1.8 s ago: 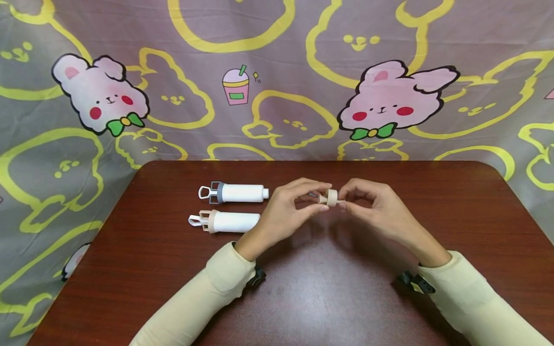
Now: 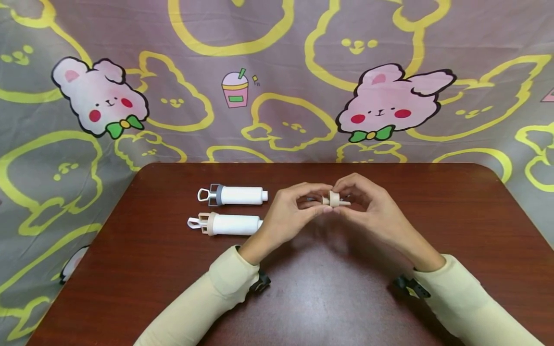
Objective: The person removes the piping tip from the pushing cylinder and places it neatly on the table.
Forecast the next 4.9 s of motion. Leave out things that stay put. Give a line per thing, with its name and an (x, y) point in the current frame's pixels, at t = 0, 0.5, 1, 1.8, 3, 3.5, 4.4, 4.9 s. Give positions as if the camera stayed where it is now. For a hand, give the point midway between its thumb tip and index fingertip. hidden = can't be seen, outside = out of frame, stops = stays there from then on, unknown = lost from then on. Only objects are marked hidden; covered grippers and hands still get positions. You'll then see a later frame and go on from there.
beige long piping tip: (336, 202) (336, 202) (330, 202) (323, 202) (320, 225) (321, 228) stops
beige ring cap: (334, 199) (335, 199) (339, 199) (343, 199) (347, 218) (347, 223) (347, 229) (347, 229)
left hand: (332, 199) (332, 199) (328, 199) (317, 203) (317, 225) (318, 230) stops
right hand: (333, 201) (333, 201) (338, 201) (343, 201) (343, 218) (346, 225) (345, 231) (346, 231)

